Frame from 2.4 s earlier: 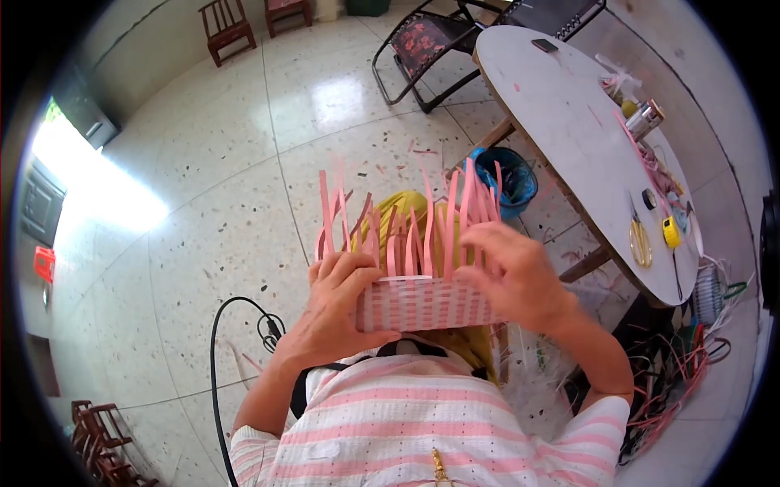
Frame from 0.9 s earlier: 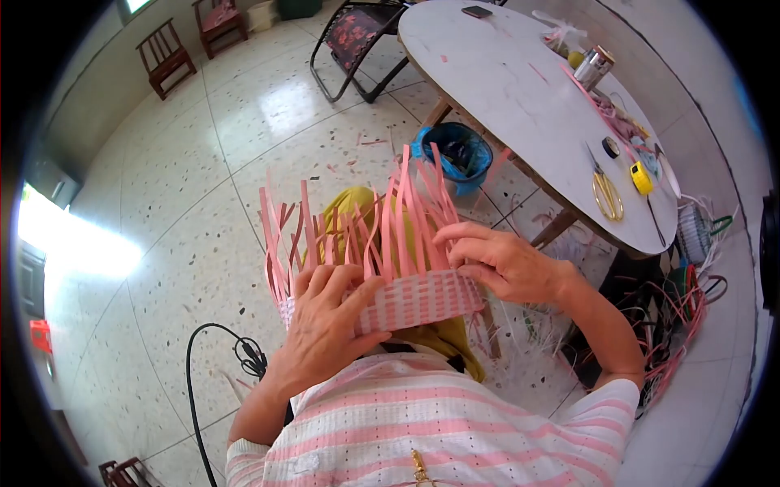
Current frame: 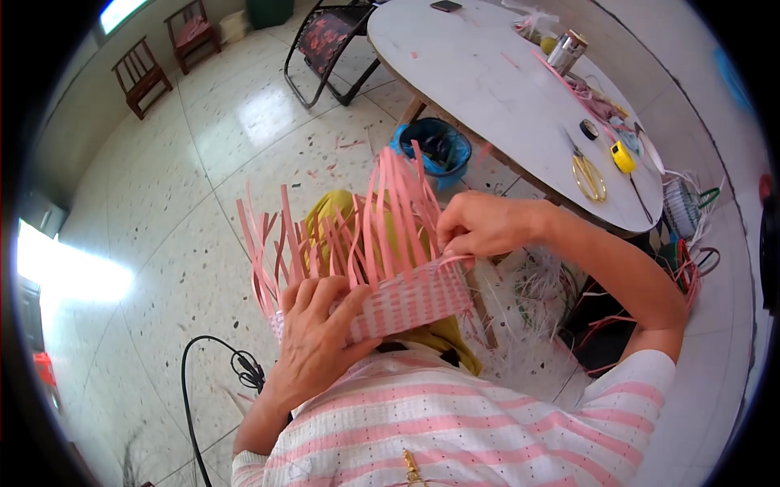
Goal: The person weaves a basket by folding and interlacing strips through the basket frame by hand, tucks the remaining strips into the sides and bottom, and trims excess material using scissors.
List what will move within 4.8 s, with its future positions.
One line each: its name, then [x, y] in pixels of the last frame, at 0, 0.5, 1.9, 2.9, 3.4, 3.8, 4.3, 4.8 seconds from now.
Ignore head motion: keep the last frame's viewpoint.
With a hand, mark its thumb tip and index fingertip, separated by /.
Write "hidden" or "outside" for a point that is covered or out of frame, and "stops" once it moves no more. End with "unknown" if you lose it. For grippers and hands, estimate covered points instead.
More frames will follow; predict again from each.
pink and white woven basket: [380, 302] [385, 298] [376, 294] [348, 302] [317, 303] [322, 311] [351, 305] [363, 314]
left hand: [370, 343]/[369, 290] [369, 340]/[369, 289] [369, 335]/[367, 281] [341, 347]/[315, 273] [312, 339]/[263, 298] [304, 332]/[278, 305] [291, 338]/[273, 308] [376, 365]/[344, 300]
right hand: [451, 259]/[455, 253] [466, 266]/[464, 264] [428, 324]/[417, 263] [415, 329]/[394, 262] [350, 294]/[346, 231] [343, 281]/[339, 258] [449, 240]/[454, 237] [455, 285]/[454, 279]

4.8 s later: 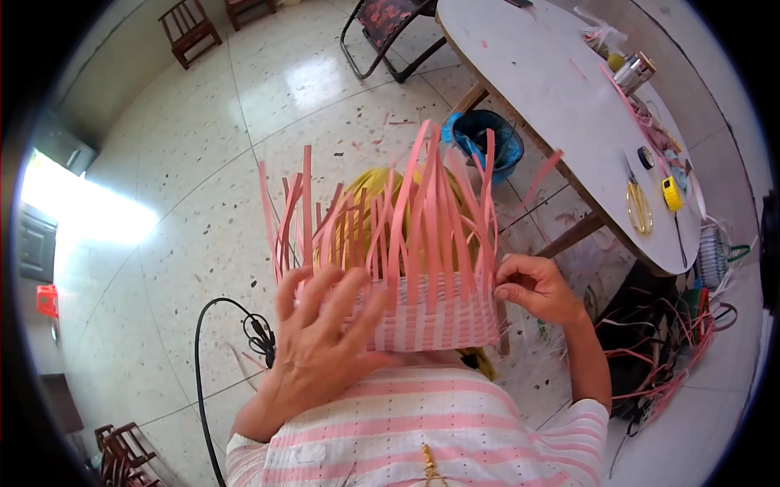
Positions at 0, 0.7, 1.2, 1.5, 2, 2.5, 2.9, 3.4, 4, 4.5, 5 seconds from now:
pink and white woven basket: [396, 307] [392, 308] [390, 307] [390, 306] [392, 306] [372, 304] [373, 298] [328, 307] [341, 303] [350, 305] [355, 307]
left hand: [399, 363]/[381, 291] [412, 355]/[427, 306] [415, 355]/[426, 306] [415, 353]/[427, 300] [423, 352]/[438, 300] [417, 348]/[433, 300] [338, 370]/[216, 299] [342, 346]/[304, 286] stops
right hand: [496, 294]/[496, 287] [496, 300]/[500, 301] [496, 303]/[501, 303] [496, 302]/[500, 302] [456, 357]/[458, 290] [460, 338]/[453, 282] [464, 327]/[453, 268] [327, 311]/[316, 250] [317, 267]/[312, 262] [314, 255]/[307, 253] [338, 262]/[351, 268]

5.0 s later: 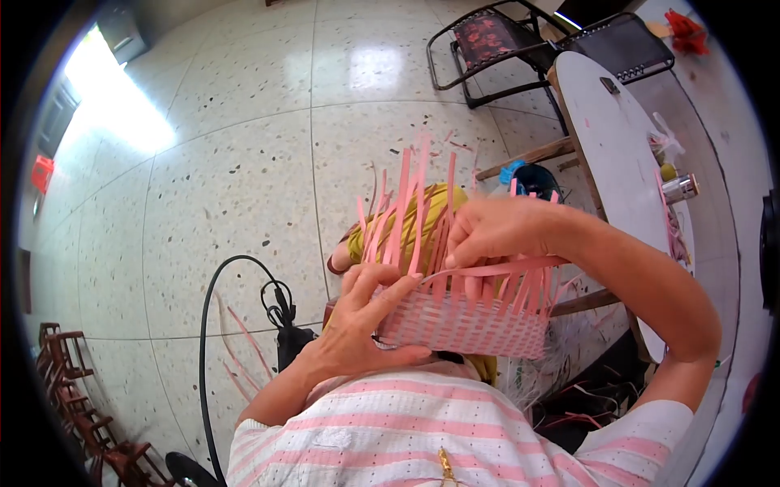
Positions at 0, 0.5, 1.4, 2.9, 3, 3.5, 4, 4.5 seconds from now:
pink and white woven basket: [458, 317] [457, 310] [468, 315] [474, 315] [477, 318] [489, 318] [483, 315] [458, 308]
left hand: [420, 349]/[419, 279] [417, 342]/[417, 277] [434, 350]/[443, 289] [442, 351]/[466, 293] [450, 353]/[471, 293] [450, 348]/[481, 289] [433, 346]/[466, 288] [408, 309]/[360, 244]
right hand: [460, 271]/[468, 281] [467, 276]/[469, 290] [473, 278]/[455, 276] [496, 306]/[487, 313] [495, 308]/[487, 315] [547, 265]/[541, 276] [552, 304]/[546, 305] [542, 308]/[520, 300]

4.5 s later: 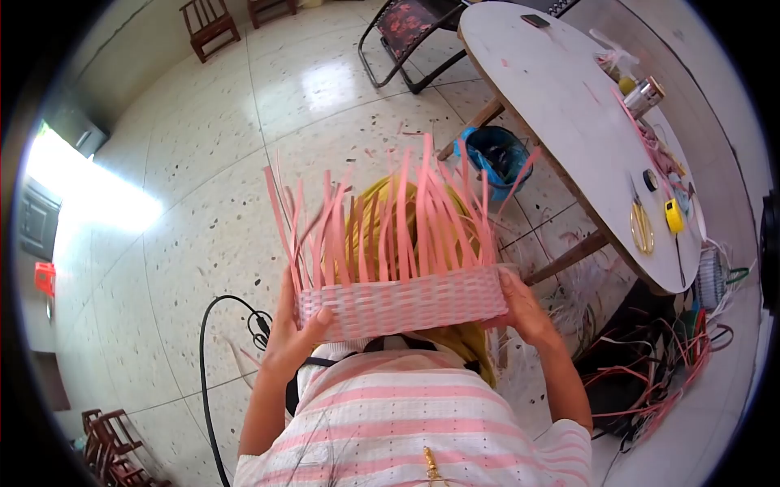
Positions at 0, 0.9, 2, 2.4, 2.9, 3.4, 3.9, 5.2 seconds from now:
pink and white woven basket: [400, 296] [409, 240] [408, 233] [406, 246] [410, 256] [411, 261] [409, 262] [420, 264]
left hand: [332, 309]/[292, 261] [380, 293]/[316, 235] [313, 202]/[329, 185] [333, 196]/[351, 193] [360, 178]/[381, 202] [351, 179]/[366, 190] [321, 258]/[329, 249] [402, 344]/[419, 321]
right hand: [501, 272]/[483, 269] [456, 289]/[480, 251] [533, 215]/[529, 212] [493, 180]/[472, 185] [462, 207]/[448, 207] [479, 199]/[468, 199] [531, 286]/[530, 290] [515, 285]/[502, 290]

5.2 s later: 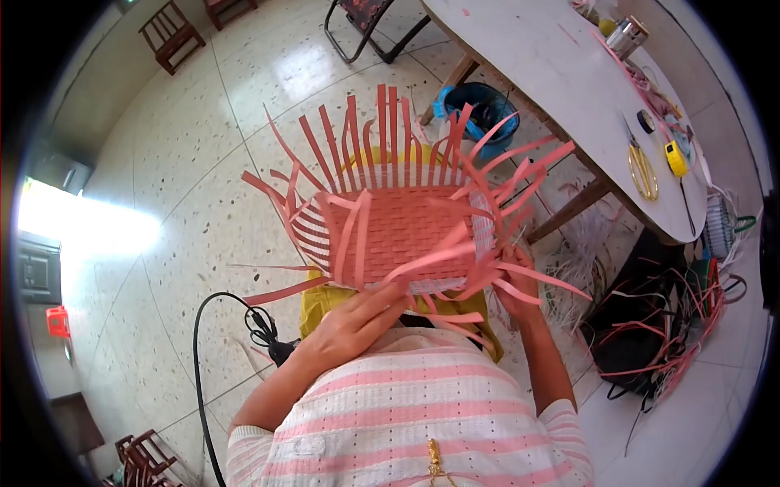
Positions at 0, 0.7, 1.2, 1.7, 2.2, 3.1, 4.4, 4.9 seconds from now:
pink and white woven basket: [400, 235] [395, 231] [396, 231] [397, 232] [397, 233] [400, 235] [386, 238] [383, 246]
left hand: [388, 324]/[402, 298] [431, 301]/[436, 291] [431, 301]/[435, 292] [430, 301]/[435, 292] [431, 300]/[436, 290] [364, 319]/[370, 306] [344, 279]/[304, 211] [351, 291]/[300, 217]
right hand: [510, 246]/[496, 253] [508, 245]/[498, 257] [510, 243]/[500, 260] [513, 241]/[501, 256] [513, 241]/[500, 254] [471, 297]/[469, 282] [440, 257]/[435, 259] [446, 229]/[453, 237]

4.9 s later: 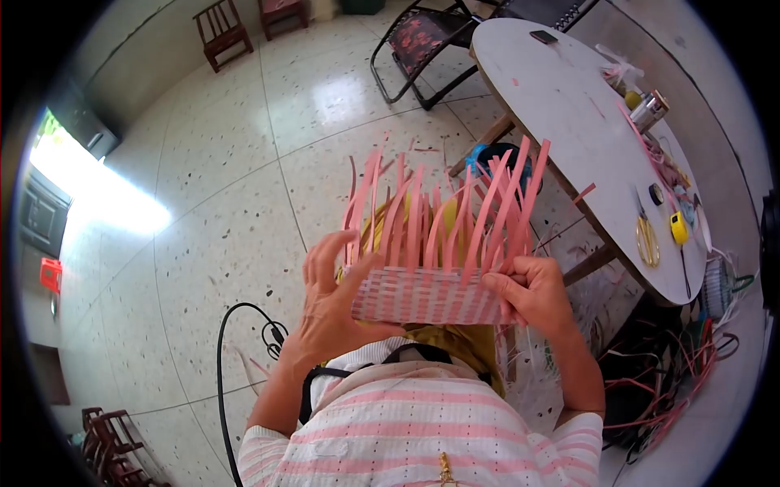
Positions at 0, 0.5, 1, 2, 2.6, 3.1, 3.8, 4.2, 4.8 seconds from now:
pink and white woven basket: [433, 286] [427, 284] [422, 292] [423, 284] [434, 277] [438, 268] [440, 273] [435, 267] [432, 270]
left hand: [394, 321]/[366, 249] [402, 320]/[399, 262] [369, 319]/[341, 265] [346, 240]/[358, 236] [365, 242]/[376, 231] [380, 210]/[388, 208] [424, 230]/[442, 224] [379, 224]/[390, 221] [359, 249]/[369, 235]
right hand: [486, 279]/[489, 286] [467, 286]/[476, 259] [444, 310]/[442, 291] [419, 338]/[412, 325] [419, 331]/[417, 323] [437, 338]/[435, 325] [435, 342]/[436, 335] stops

